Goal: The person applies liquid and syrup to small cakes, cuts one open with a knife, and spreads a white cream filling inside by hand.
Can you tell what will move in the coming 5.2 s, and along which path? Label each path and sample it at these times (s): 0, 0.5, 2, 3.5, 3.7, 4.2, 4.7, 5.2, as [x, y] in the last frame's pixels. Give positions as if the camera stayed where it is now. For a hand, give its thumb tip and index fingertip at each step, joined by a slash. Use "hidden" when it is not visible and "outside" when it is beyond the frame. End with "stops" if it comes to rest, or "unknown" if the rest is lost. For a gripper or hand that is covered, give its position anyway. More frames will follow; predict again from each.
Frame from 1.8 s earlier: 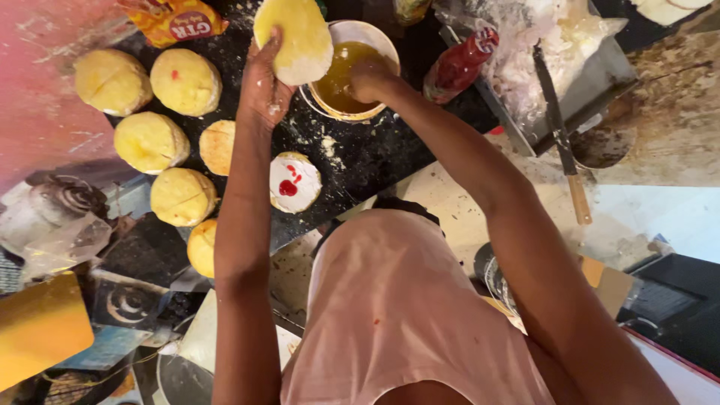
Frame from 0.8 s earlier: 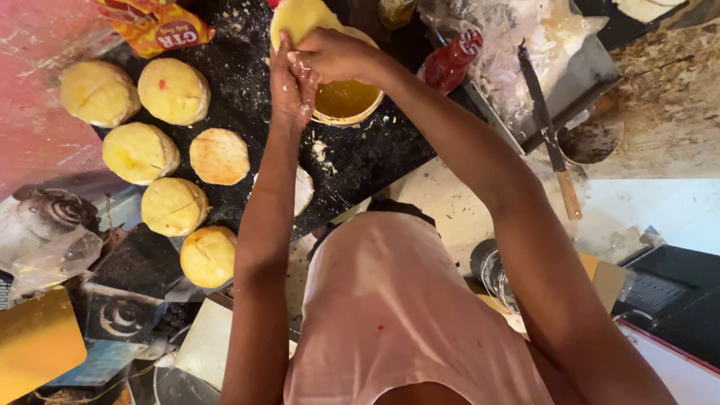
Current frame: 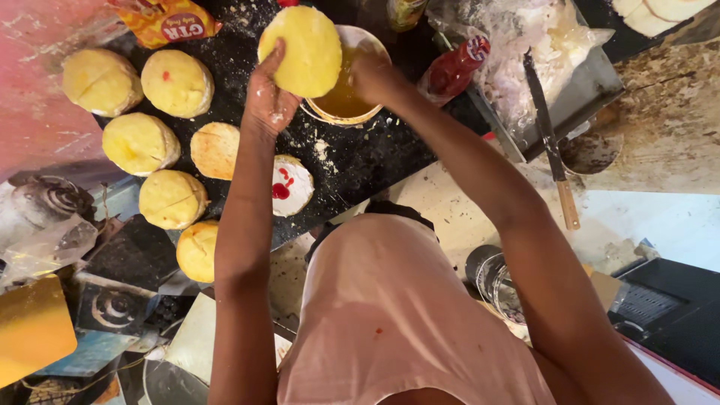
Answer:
round yellow cake slice: [300, 52] [317, 83] [309, 64] [303, 51] [315, 55] [282, 62] [304, 61] [302, 64]
left hand: [280, 42]/[303, 36] [294, 68]/[314, 66] [254, 64]/[302, 46] [243, 46]/[284, 18] [238, 51]/[307, 23] [193, 70]/[271, 35] [225, 54]/[297, 27] [227, 47]/[294, 27]
right hand: [350, 76]/[347, 66] [332, 24]/[333, 41] [371, 27]/[361, 14] unknown

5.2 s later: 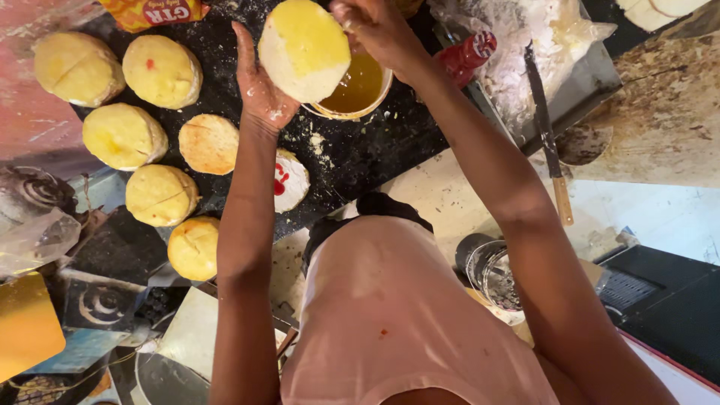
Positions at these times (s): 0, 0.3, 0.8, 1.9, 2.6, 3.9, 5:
round yellow cake slice: [304, 51] [279, 39] [288, 37] [313, 27] [296, 30] [270, 44] [290, 183]
left hand: [225, 31]/[295, 11] [206, 27]/outside [210, 34]/[273, 0] [207, 16]/outside [219, 33]/[285, 7] [196, 60]/[247, 9] [242, 164]/[270, 157]
right hand: [341, 26]/[339, 26] [334, 56]/[339, 58] [339, 51]/[345, 52] [337, 11]/[337, 5] [305, 44]/[301, 51] [323, 48]/[326, 55] [308, 194]/[312, 162]

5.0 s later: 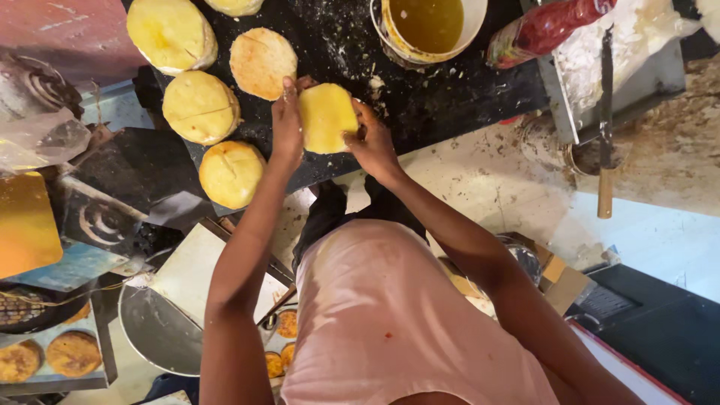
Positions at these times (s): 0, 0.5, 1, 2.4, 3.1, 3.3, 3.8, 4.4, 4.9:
round yellow cake slice: [326, 117] [319, 112] [308, 120] [318, 112] [318, 112] [311, 104] [283, 121] stops
long knife with wooden handle: [606, 124] [606, 124] [606, 124] [606, 124] [606, 124] [606, 124] [606, 124] [562, 84] [589, 119]
left hand: [282, 82]/[309, 84] [276, 113]/[294, 89] [261, 123]/[283, 97] [258, 121]/[279, 90] [282, 118]/[274, 91] [278, 111]/[264, 89] [250, 64]/[199, 34] [390, 115]/[396, 106] [507, 112]/[510, 105]
right hand: [343, 132]/[352, 99] [346, 108]/[347, 83] [332, 103]/[324, 83] [348, 89]/[331, 71] [355, 80]/[339, 63] [337, 78]/[323, 64] [339, 76]/[328, 62] [554, 88]/[568, 61] [591, 139]/[608, 105]

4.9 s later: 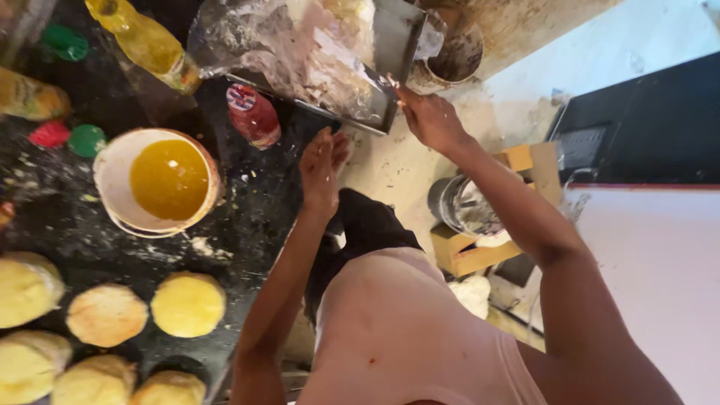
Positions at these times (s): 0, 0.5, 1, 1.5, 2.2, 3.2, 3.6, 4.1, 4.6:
long knife with wooden handle: [394, 92] [429, 35] outside outside [441, 35] [440, 46] [439, 53] [244, 234] [214, 247]
left hand: [329, 140]/[331, 129] [368, 80]/[363, 82] [369, 79]/[369, 80] [380, 64]/[363, 72] [362, 74]/[367, 65] [352, 51]/[360, 33] [346, 88]/[345, 85] [209, 308]/[205, 286] [176, 325]/[171, 297]
right hand: [409, 104]/[396, 73] [443, 59]/[428, 35] [409, 15]/outside [469, 21]/[461, 1] [442, 54]/[433, 43] [456, 67]/[442, 49] [448, 70]/[428, 53] [284, 216]/[274, 218] [252, 234]/[227, 240]

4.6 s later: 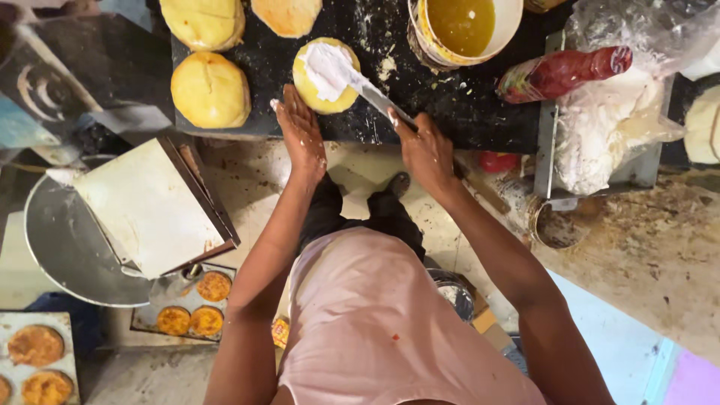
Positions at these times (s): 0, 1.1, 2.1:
long knife with wooden handle: [399, 116] [389, 133] [405, 122]
right hand: [405, 141]/[391, 121] [388, 146]/[375, 127] [404, 137]/[392, 116]

